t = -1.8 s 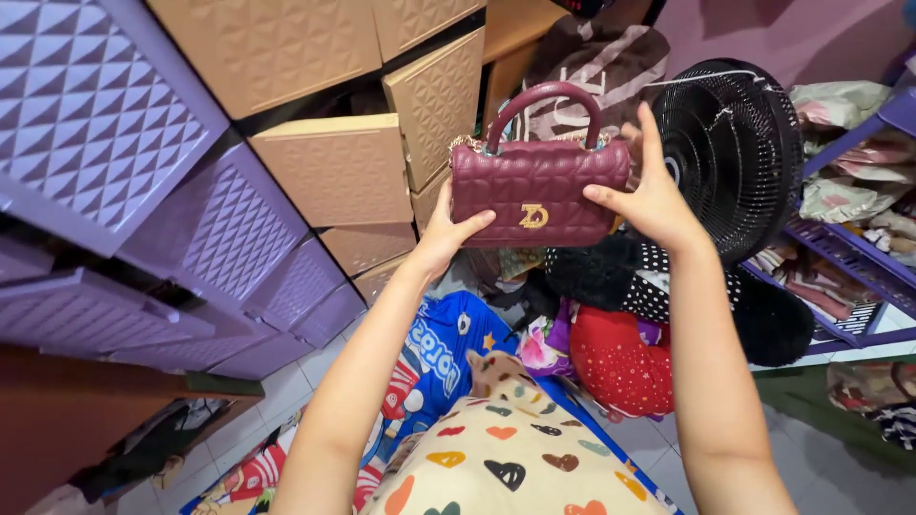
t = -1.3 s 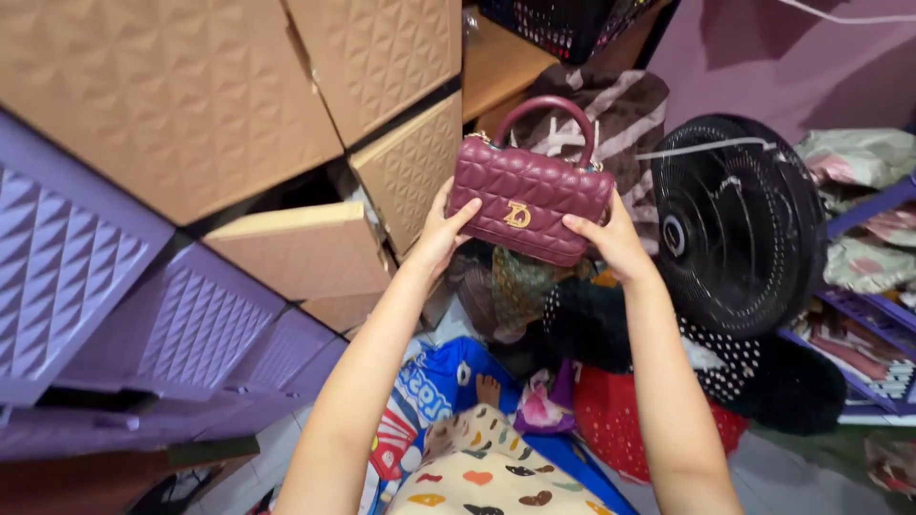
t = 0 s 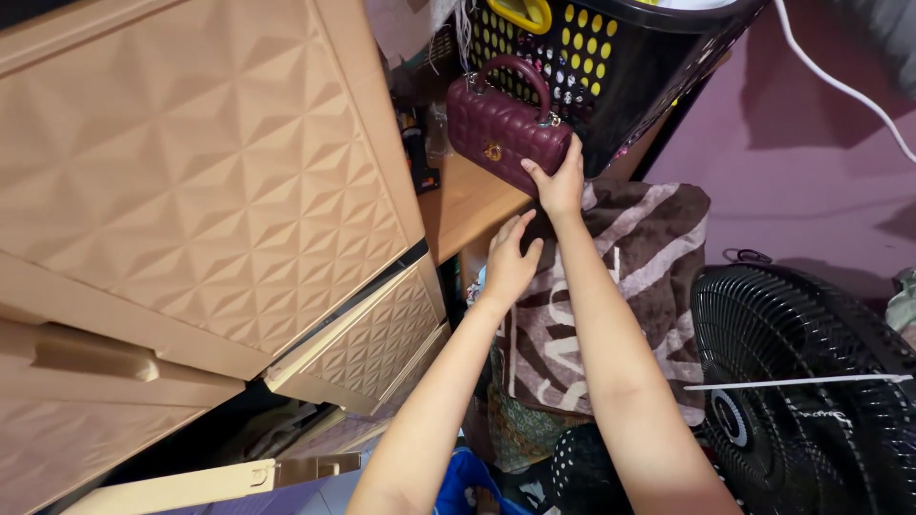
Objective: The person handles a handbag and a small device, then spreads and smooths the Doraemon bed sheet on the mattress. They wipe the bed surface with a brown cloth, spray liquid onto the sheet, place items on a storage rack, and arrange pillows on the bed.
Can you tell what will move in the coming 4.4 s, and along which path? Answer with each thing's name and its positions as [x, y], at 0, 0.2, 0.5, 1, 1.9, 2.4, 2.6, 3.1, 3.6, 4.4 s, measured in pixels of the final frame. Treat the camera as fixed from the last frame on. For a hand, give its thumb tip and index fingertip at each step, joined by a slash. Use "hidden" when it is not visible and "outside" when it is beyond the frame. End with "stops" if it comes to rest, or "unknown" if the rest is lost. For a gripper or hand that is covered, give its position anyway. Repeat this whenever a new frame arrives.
black and orange glue gun: [418, 152] [418, 152] [418, 152] [427, 166] [526, 241] [532, 470] outside outside outside outside
left hand: [540, 243]/[531, 212] [542, 243]/[534, 213] [487, 229]/[474, 211] [442, 218]/[436, 216] [528, 248]/[518, 223] outside/[522, 468] outside outside outside outside
right hand: [520, 159]/[574, 124] [519, 165]/[574, 134] [470, 182]/[471, 146] [431, 192]/[422, 166] [507, 247]/[508, 221] [575, 434]/[549, 404] outside outside outside outside

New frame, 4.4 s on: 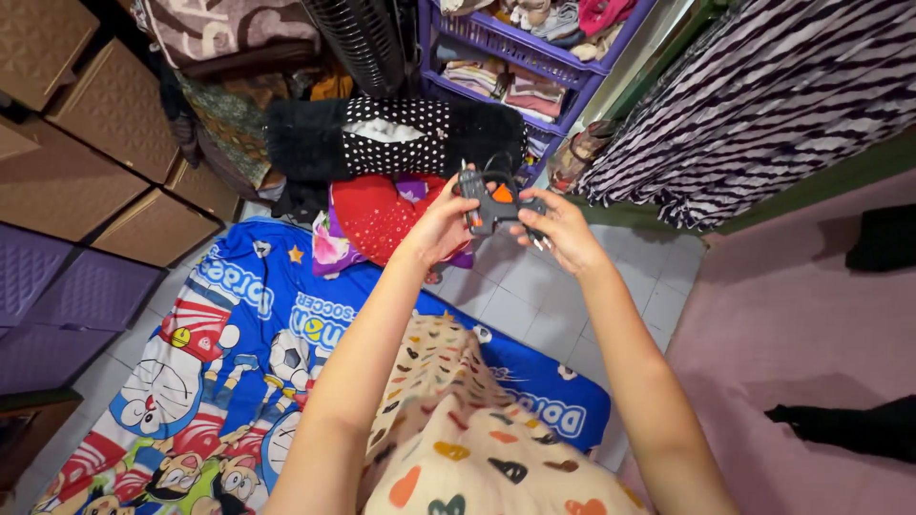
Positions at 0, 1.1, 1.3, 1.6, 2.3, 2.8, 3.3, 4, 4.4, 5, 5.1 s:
black and orange glue gun: [497, 203] [587, 33] [584, 24] [580, 3] outside outside outside hidden hidden hidden hidden
left hand: [472, 200]/[474, 170] [578, 20]/[577, 15] [569, 15]/[567, 12] outside outside outside outside [403, 146]/[385, 142] [455, 310]/[444, 308] [489, 323]/[480, 326] [485, 326]/[478, 328]
right hand: [522, 213]/[519, 197] [608, 26]/outside [623, 17]/outside outside outside outside outside [443, 142]/[419, 136] [473, 261]/[455, 268] [460, 294]/[448, 294] [450, 302]/[438, 300]

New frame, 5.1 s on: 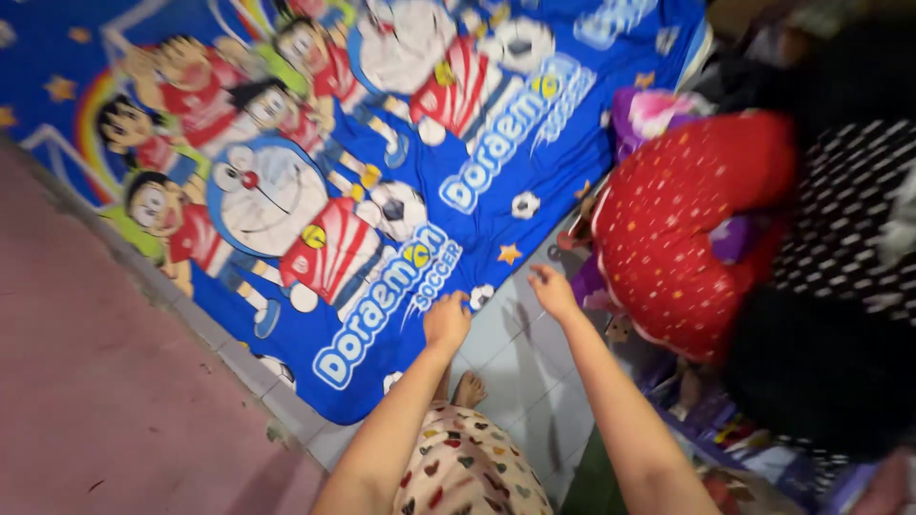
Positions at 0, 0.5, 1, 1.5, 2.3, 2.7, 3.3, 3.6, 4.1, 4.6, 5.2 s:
blue Doraemon bed sheet: [315, 150] [357, 221] [347, 222] [314, 231] [285, 207] [248, 165] [176, 131] [233, 129] [210, 133] [222, 105] [247, 96]
left hand: [468, 309]/[467, 297] [480, 289]/[477, 282] [485, 291]/[482, 291] [434, 318]/[429, 314] [371, 353]/[375, 353] [319, 403]/[320, 397] [317, 249]/[290, 208] [305, 413]/[303, 396] [273, 458]/[277, 424] [268, 391]/[266, 366] [397, 341]/[411, 323]
right hand: [518, 269]/[524, 254] [501, 248]/[513, 249] [500, 260]/[502, 263] [451, 286]/[456, 295] [401, 310]/[403, 310] [425, 196]/[420, 194] [398, 112]/[391, 94] [522, 156]/[511, 154] [467, 115]/[466, 113] [515, 154]/[528, 150] [577, 121]/[606, 85]

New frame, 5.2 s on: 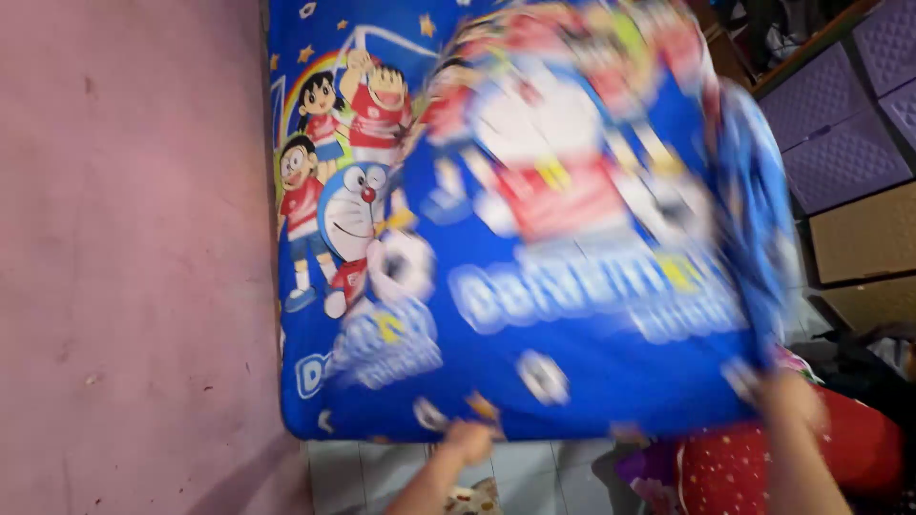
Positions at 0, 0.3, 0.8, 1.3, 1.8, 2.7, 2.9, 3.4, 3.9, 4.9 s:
blue Doraemon bed sheet: [501, 215] [484, 218] [450, 189] [491, 183] [524, 201] [498, 224] [505, 224] [511, 241] stops
purple floral pillow: [651, 465] [651, 465] [651, 465] [651, 465] [651, 465] [701, 384] [708, 403] [712, 394] stops
left hand: [494, 444]/[509, 434] [511, 409]/[520, 397] [693, 399]/[698, 345] [700, 420]/[718, 401] [801, 371]/[810, 339] [727, 318]/[708, 295] [739, 342]/[730, 322] [730, 372]/[731, 350] [725, 395]/[729, 374] [709, 393]/[692, 379]
right hand: [730, 365]/[761, 352] [756, 359]/[777, 366] [767, 312]/[750, 303] [832, 316]/[861, 300] [832, 331]/[837, 336] [722, 348]/[717, 354] [728, 382]/[718, 389] [744, 324]/[741, 312] [749, 344]/[750, 339] [747, 345]/[728, 338]

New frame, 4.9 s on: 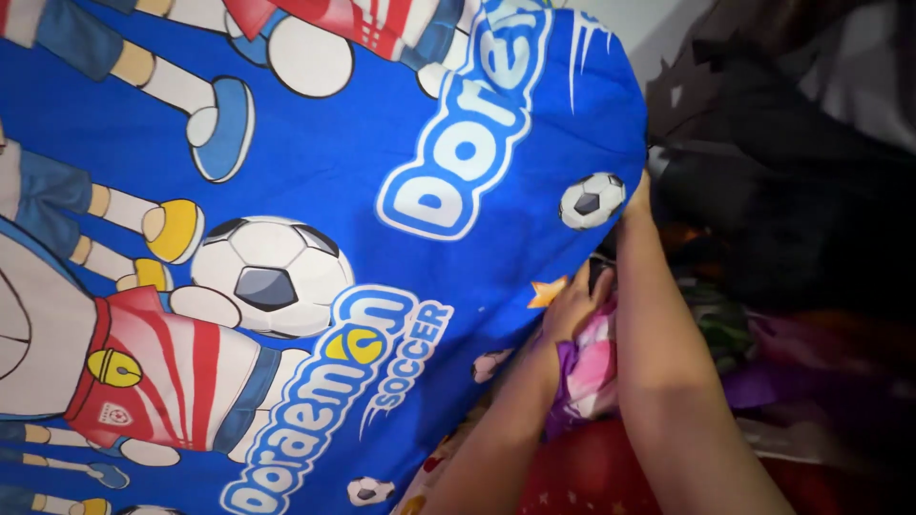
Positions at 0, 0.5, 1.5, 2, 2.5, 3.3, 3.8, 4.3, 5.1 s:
blue Doraemon bed sheet: [265, 250] [250, 263] [259, 279] [276, 280] [243, 294] [260, 323] stops
left hand: [611, 272]/[587, 245] [602, 296]/[575, 266] [593, 250]/[576, 220] [573, 259]/[560, 228] [543, 295]/[528, 264] [436, 323]/[451, 292] [364, 494]/[362, 469] outside outside
right hand: [632, 133]/[602, 129] [645, 143]/[611, 133] [621, 141]/[588, 156] [602, 126]/[569, 133] [610, 116]/[652, 87] [482, 268]/[486, 217] [379, 426]/[364, 386] [173, 468]/[158, 434] outside

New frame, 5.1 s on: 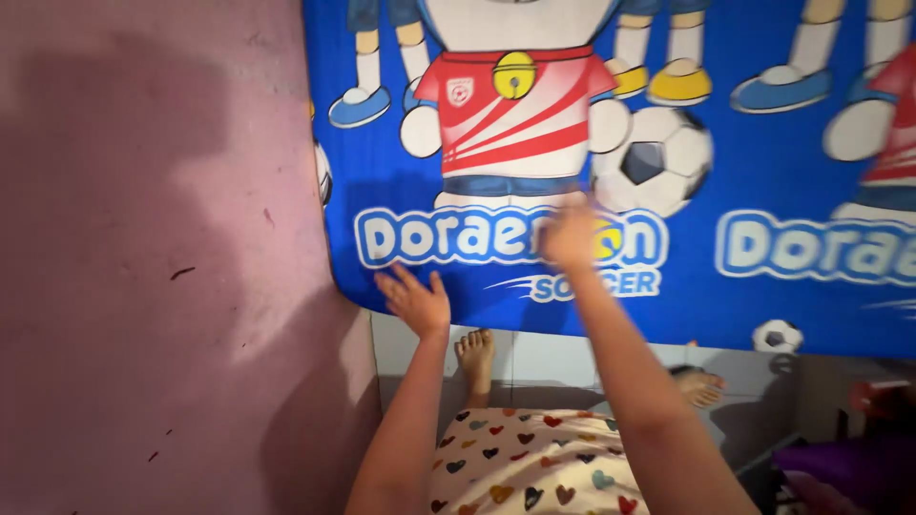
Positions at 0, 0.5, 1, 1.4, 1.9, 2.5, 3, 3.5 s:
left hand: [432, 275]/[390, 266] [609, 259]/[588, 269] outside outside unknown
right hand: [544, 209]/[564, 180] [685, 285]/[690, 296] outside outside unknown

